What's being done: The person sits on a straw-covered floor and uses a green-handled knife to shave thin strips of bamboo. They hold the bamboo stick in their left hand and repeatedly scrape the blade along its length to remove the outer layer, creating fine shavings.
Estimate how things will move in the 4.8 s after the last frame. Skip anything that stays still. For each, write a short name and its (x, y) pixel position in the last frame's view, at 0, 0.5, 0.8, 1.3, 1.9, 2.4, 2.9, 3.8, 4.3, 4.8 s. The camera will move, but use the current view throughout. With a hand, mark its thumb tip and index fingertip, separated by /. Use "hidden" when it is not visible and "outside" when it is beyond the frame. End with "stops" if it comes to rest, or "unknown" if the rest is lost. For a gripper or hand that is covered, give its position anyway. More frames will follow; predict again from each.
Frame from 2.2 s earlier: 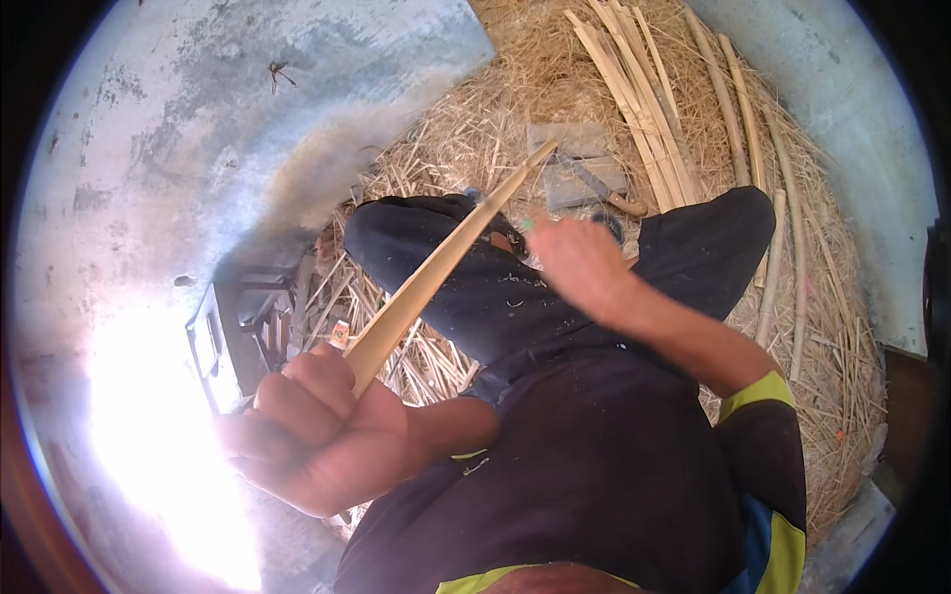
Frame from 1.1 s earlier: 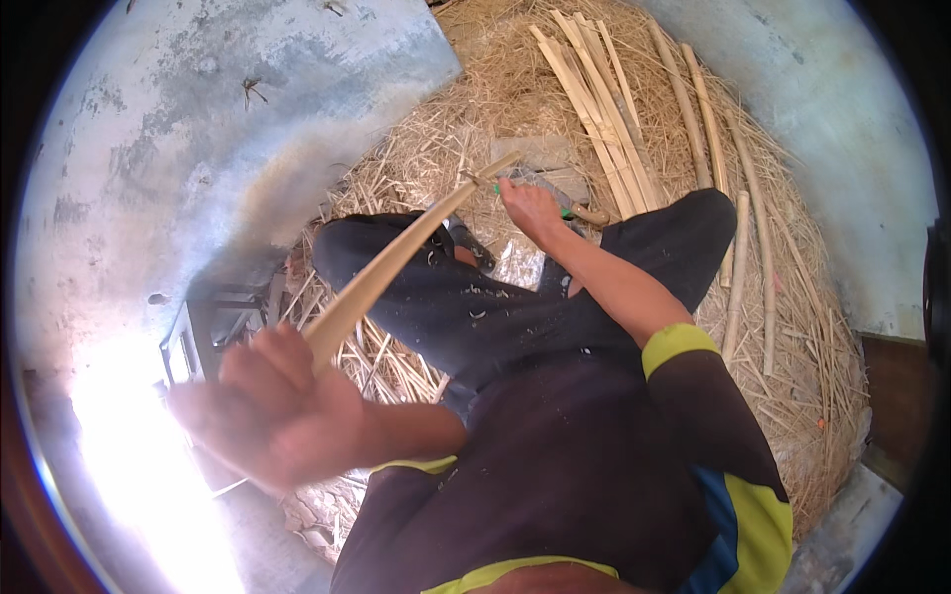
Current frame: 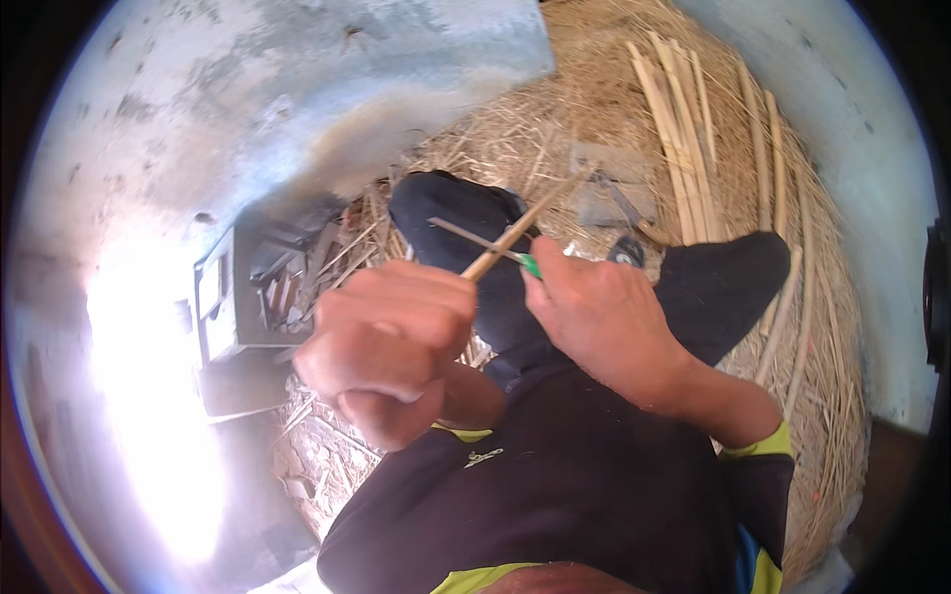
long bamboo strip: (516, 232) (549, 206) (567, 213) (533, 206) (532, 210) (534, 214) (542, 205) (551, 228) (572, 197) (552, 192)
green-handled knife: (519, 258) (523, 278) (603, 250) (509, 256) (522, 234) (568, 209) (592, 190) (642, 239) (560, 239) (542, 230)
left hand: (416, 342)/(406, 380) (396, 349)/(424, 379) (432, 332)/(414, 379) (302, 299)/(340, 342) (286, 290)/(335, 327) (285, 299)/(335, 336) (278, 297)/(334, 337) (421, 336)/(399, 381) (372, 361)/(409, 380) (366, 341)/(371, 356)
right hand: (538, 275)/(557, 271) (537, 289)/(558, 286) (602, 254)/(614, 254) (523, 277)/(542, 274) (544, 244)/(562, 240) (578, 223)/(585, 215) (594, 200)/(604, 194) (636, 243)/(645, 244) (560, 259)/(573, 251) (556, 240)/(571, 238)

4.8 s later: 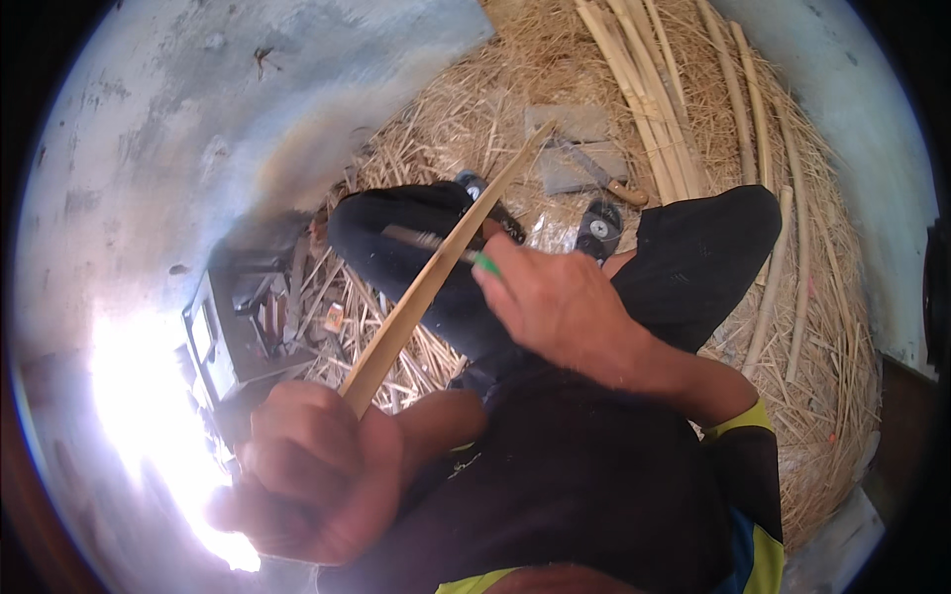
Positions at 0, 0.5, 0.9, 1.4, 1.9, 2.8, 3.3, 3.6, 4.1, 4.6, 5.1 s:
long bamboo strip: (437, 267) (421, 257) (435, 249) (413, 254) (411, 280) (360, 307) (385, 314) (384, 308) (407, 305) (402, 340) (396, 309)
green-handled knife: (474, 257) (515, 210) (525, 195) (550, 173) (482, 234) (496, 246) (512, 245) (430, 352) (437, 324) (443, 292) (455, 319)
left hand: (269, 515)/(287, 504) (223, 485)/(265, 481) (220, 464)/(265, 469) (207, 441)/(246, 448) (223, 471)/(270, 477) (244, 469)/(285, 478) (284, 487)/(324, 498) (275, 500)/(342, 507) (288, 511)/(349, 509) (330, 466)/(329, 493) (249, 498)/(297, 497)
right hand: (491, 266)/(511, 256) (508, 237)/(523, 228) (523, 215)/(534, 203) (550, 181)/(563, 179) (482, 267)/(503, 259) (496, 268)/(516, 257) (507, 263)/(528, 259) (459, 368)/(476, 357) (453, 347)/(475, 332) (462, 303)/(482, 295) (468, 329)/(491, 318)

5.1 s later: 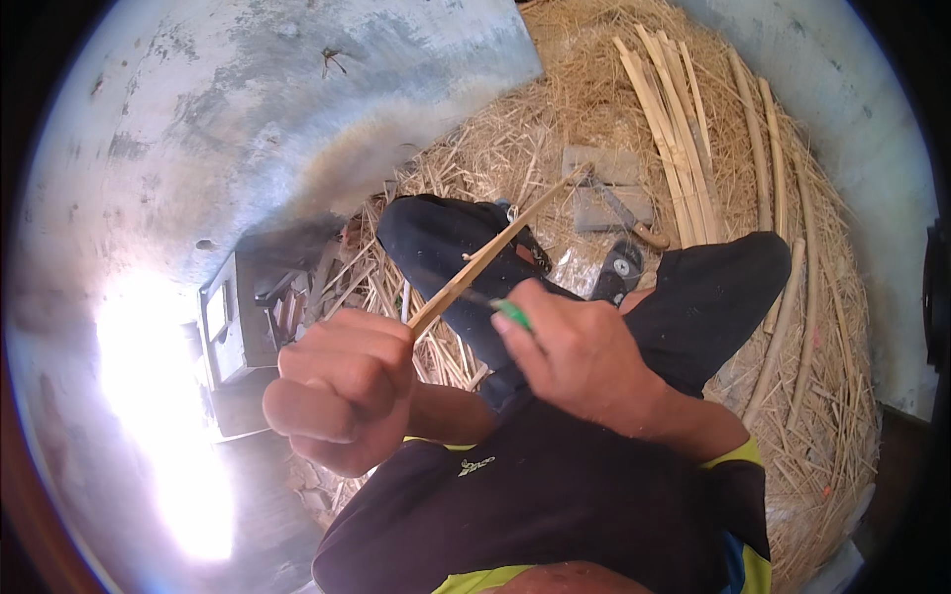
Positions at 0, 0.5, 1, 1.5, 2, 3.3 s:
long bamboo strip: (486, 255) (495, 243) (475, 256) (498, 217) (497, 210) (469, 240)
green-handled knife: (501, 306) (488, 269) (638, 228) (550, 208) hidden (614, 223)
left hand: (303, 409)/(344, 427) (330, 409)/(345, 424) (256, 415)/(298, 415) (235, 358)/(277, 371) (228, 348)/(271, 369) (247, 354)/(295, 376)
right hand: (512, 316)/(532, 309) (505, 287)/(523, 275) (647, 220)/(650, 218) (563, 220)/(568, 210) (603, 197)/(608, 199) (588, 240)/(600, 235)

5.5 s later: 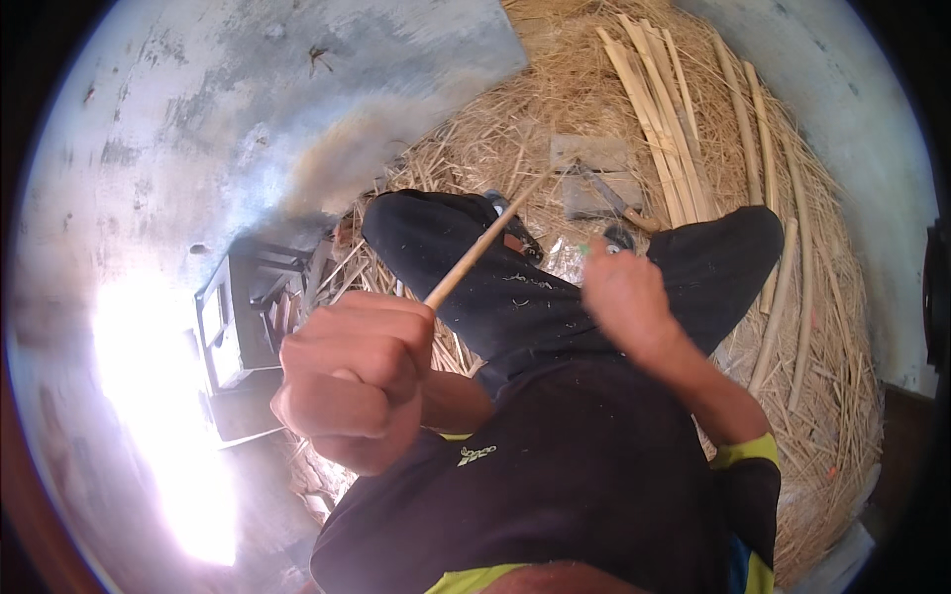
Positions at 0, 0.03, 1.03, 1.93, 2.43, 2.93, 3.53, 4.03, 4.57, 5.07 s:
long bamboo strip: (483, 242) (490, 238) (471, 213) (475, 221) (480, 231) (483, 211) (488, 226) (493, 214) (499, 209) (480, 215)
green-handled knife: (584, 249) (608, 249) (473, 277) (478, 287) (509, 237) (460, 284) (550, 234) (506, 251) (514, 228) (484, 227)
left hand: (373, 399)/(387, 420) (359, 414)/(384, 421) (336, 355)/(309, 379) (352, 354)/(342, 390) (325, 390)/(344, 399) (298, 396)/(347, 399) (317, 395)/(352, 407) (305, 399)/(351, 404) (288, 364)/(322, 379) (239, 366)/(283, 380)
right hand: (575, 272)/(590, 265) (594, 256)/(607, 249) (482, 302)/(509, 294) (487, 308)/(513, 301) (546, 256)/(558, 251) (481, 301)/(503, 295) (534, 247)/(553, 245) (505, 288)/(527, 285) (520, 241)/(540, 242) (508, 245)/(523, 240)

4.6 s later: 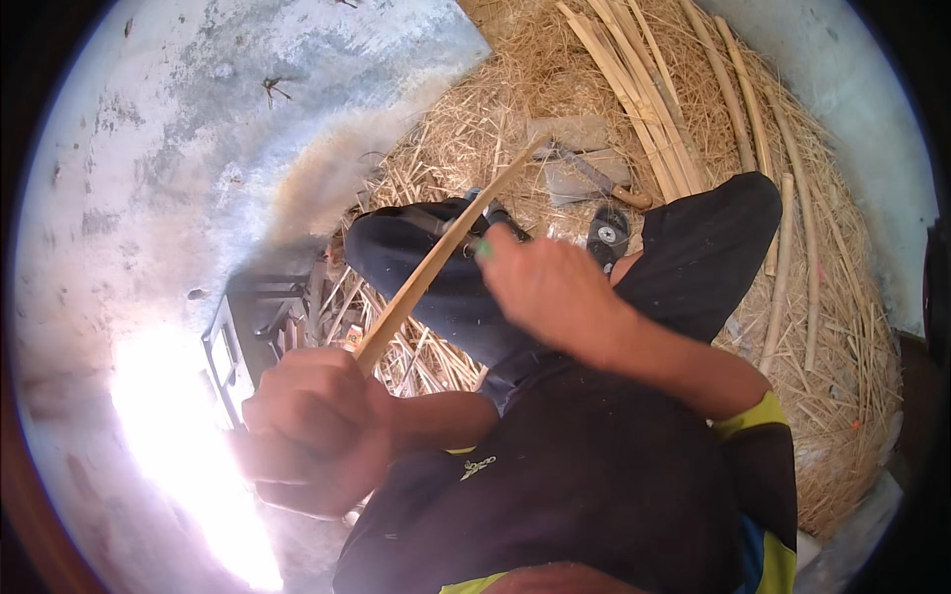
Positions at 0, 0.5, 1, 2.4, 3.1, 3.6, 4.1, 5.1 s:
green-handled knife: (480, 247) (451, 249) (604, 181) (475, 241) (502, 195) (522, 170) (454, 260) (465, 252)
left hand: (266, 459)/(302, 461) (233, 456)/(276, 458) (238, 464)/(282, 453) (273, 473)/(318, 472) (228, 469)/(270, 462) (224, 417)/(262, 428) (252, 454)/(291, 460) (248, 454)/(281, 447)
right hand: (488, 259)/(510, 255) (479, 263)/(494, 254) (601, 186)/(603, 185) (491, 255)/(502, 237) (512, 202)/(517, 193) (536, 176)/(537, 170) (465, 277)/(472, 261) (484, 255)/(499, 244)

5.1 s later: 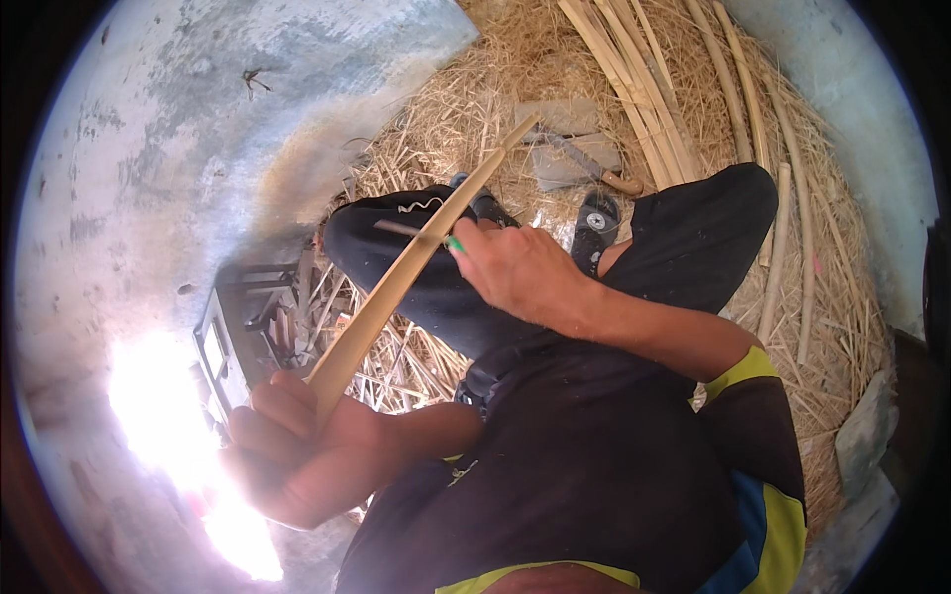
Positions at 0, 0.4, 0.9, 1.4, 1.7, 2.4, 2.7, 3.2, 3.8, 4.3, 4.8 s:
long bamboo strip: (409, 266) (419, 253) (437, 254) (387, 282) (399, 279) (418, 268) (411, 268) (405, 286) (397, 285) (398, 296) (407, 317)
green-handled knife: (449, 241) (509, 186) (600, 150) (452, 256) (480, 228) (465, 252) (459, 246) (409, 341) (526, 264) (395, 338) (478, 263)
left hand: (223, 460)/(253, 454) (230, 463)/(266, 462) (241, 477)/(287, 475) (227, 459)/(266, 463) (236, 469)/(276, 476) (239, 495)/(282, 486) (240, 499)/(282, 485) (263, 516)/(308, 496) (235, 493)/(282, 492) (234, 475)/(282, 481) (281, 534)/(322, 513)
right hand: (469, 244)/(485, 232) (518, 196)/(525, 179) (595, 146)/(602, 139) (457, 284)/(473, 267) (482, 261)/(498, 250) (476, 266)/(496, 254) (473, 260)/(489, 246) (439, 365)/(462, 345) (541, 278)/(561, 269) (428, 364)/(448, 346) (474, 290)/(504, 274)

